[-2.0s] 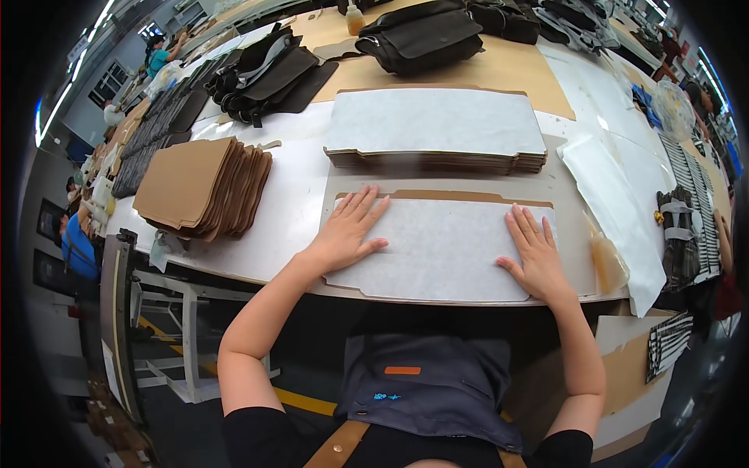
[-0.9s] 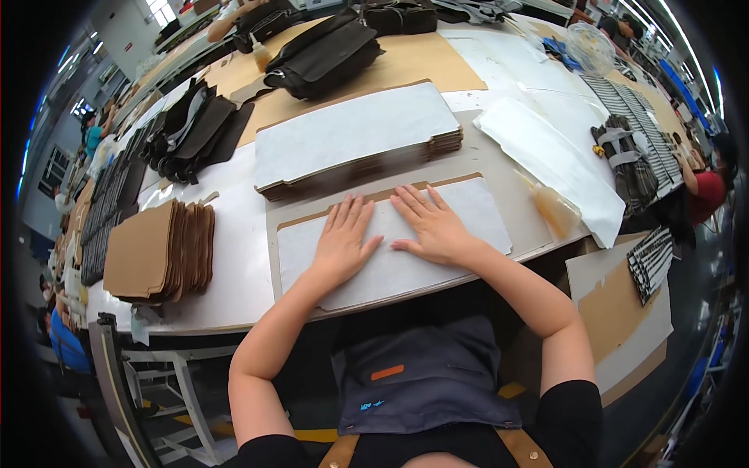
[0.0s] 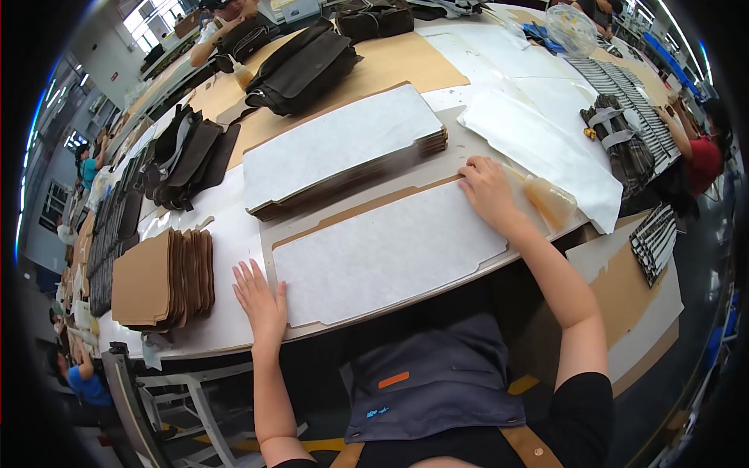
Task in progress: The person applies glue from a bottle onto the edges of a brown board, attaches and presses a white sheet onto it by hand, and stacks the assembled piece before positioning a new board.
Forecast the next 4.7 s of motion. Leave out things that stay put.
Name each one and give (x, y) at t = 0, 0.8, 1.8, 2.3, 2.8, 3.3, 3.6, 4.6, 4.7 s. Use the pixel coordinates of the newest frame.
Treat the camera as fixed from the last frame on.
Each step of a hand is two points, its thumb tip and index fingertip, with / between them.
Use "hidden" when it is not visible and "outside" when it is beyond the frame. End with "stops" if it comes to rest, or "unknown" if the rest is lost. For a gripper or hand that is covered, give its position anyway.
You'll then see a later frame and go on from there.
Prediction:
brown board faced with white sheet: (386, 252) (387, 252) (339, 145) stops
squeeze bottle of amber glue: (549, 201) (549, 201) (549, 201) (549, 201) (551, 201) (540, 199) (522, 193) (508, 193) (502, 195)
left hand: (280, 284)/(251, 260) (275, 284)/(278, 290) (242, 177)/(247, 189) (241, 185)/(245, 197) (233, 196)/(237, 201) (228, 197)/(233, 202) (227, 199)/(232, 202) unknown
right hand: (463, 183)/(464, 173) (493, 217)/(496, 212) (427, 112)/(436, 119) (448, 120)/(458, 118) (561, 207)/(576, 195) (555, 203)/(567, 186) (528, 197)/(548, 176) (513, 198)/(533, 174) (507, 201)/(528, 175)

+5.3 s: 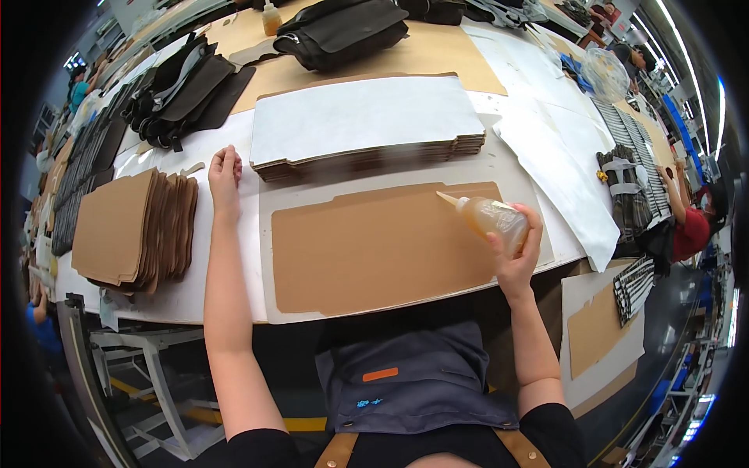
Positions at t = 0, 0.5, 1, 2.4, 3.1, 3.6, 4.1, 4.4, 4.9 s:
squeeze bottle of amber glue: (494, 221) (436, 225) (373, 230) (309, 208) (326, 274) (550, 166) (554, 167) (554, 173) (563, 204)
right hand: (489, 232)/(517, 206) (428, 240)/(455, 205) (367, 250)/(379, 210) (311, 222)/(312, 172) (335, 280)/(327, 223) (580, 162)/(556, 150) (568, 165)/(569, 148) (568, 167)/(567, 150) (578, 196)/(573, 175)

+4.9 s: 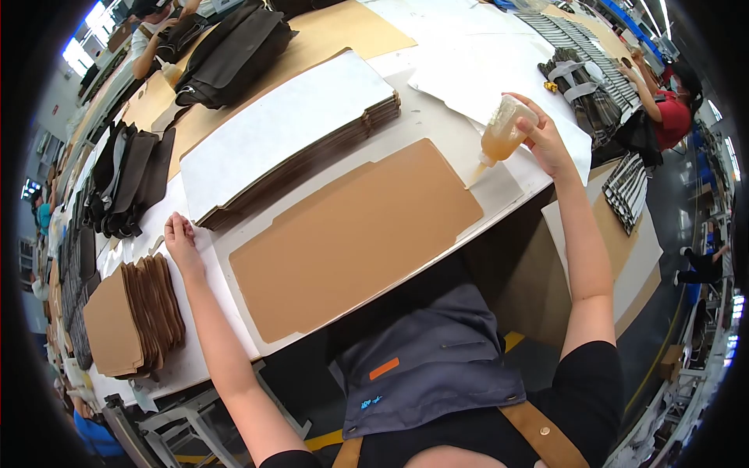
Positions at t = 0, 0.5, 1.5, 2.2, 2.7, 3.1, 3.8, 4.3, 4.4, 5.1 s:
squeeze bottle of amber glue: (506, 132) (550, 183) (525, 255) (475, 299) (413, 331) (368, 348) (318, 355) (427, 173) (455, 158) (509, 161)
right hand: (516, 118)/(507, 97) (574, 175)/(562, 156) (534, 270)/(564, 236) (474, 331)/(521, 281) (412, 368)/(452, 314) (374, 384)/(396, 332) (330, 387)/(331, 341) (463, 160)/(425, 151) (491, 153)/(456, 145) (547, 114)/(554, 107)

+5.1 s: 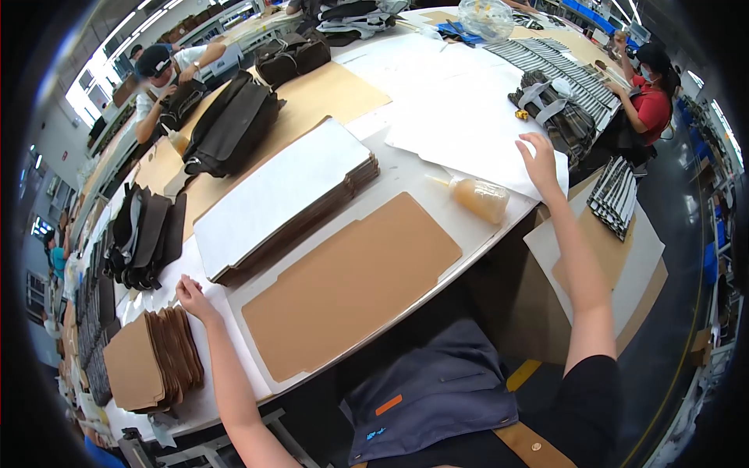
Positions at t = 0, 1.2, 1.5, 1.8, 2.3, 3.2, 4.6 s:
thin white lining sheet: (474, 143) (489, 150) (481, 153) (487, 154) (491, 152) (499, 146) (489, 149)
left hand: (184, 275)/(190, 279) (465, 125)/(462, 120) (419, 110)/(418, 107) (416, 106)/(414, 103) (467, 115)/(488, 96) (568, 154)/(574, 140) (414, 98)/(418, 98)
right hand: (515, 145)/(521, 136) (504, 133)/(508, 129) (538, 145)/(544, 138) (566, 153)/(571, 153) (570, 157)/(567, 145) (569, 179)/(573, 174) (567, 149)/(563, 141)

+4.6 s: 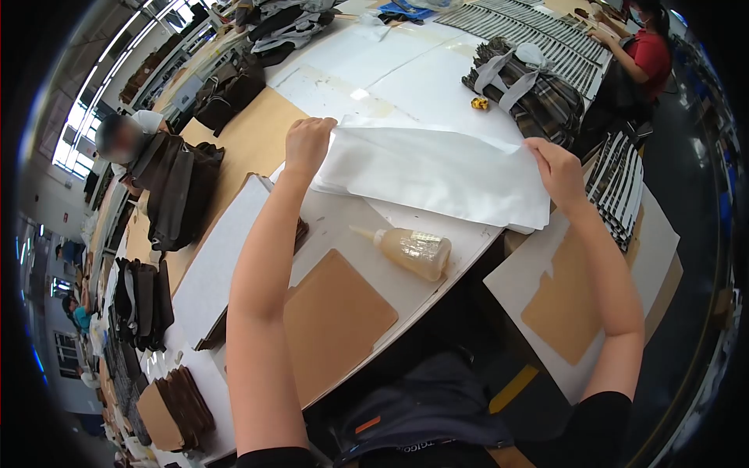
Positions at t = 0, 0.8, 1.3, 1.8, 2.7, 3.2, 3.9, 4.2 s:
thin white lining sheet: (431, 171) (436, 173) (438, 170) (436, 173) (377, 259) (261, 330) (247, 367) (235, 370)
left hand: (326, 130)/(333, 126) (325, 170)/(337, 158) (347, 156)/(348, 141) (344, 157)/(337, 130) (319, 156)/(319, 150) (178, 363)/(180, 366) (193, 398)/(191, 389) (179, 402)/(179, 396)
right hand: (537, 153)/(530, 142) (535, 214)/(529, 207) (519, 197)/(524, 183) (522, 199)/(531, 186) (422, 370)/(417, 359) (360, 277)/(367, 271) (333, 301)/(333, 289) (317, 299)/(315, 285)

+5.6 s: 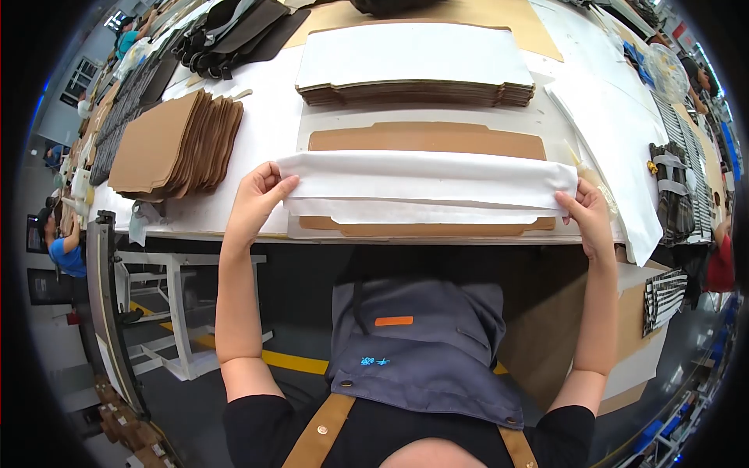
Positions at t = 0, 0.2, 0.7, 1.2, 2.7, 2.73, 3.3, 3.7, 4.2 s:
thin white lining sheet: (428, 186) (426, 198) (427, 202) (427, 202) (419, 201) (419, 202) (424, 204) (428, 205) (435, 202)
left hand: (295, 177)/(292, 179) (303, 192)/(294, 196) (310, 194)/(300, 198) (312, 195)/(300, 199) (311, 200)/(296, 195) (311, 199)/(297, 193) (348, 254)/(351, 217) (354, 275)/(355, 228) (413, 283)/(424, 225)
right hand: (558, 192)/(556, 182) (553, 203)/(553, 193) (549, 207)/(549, 197) stops

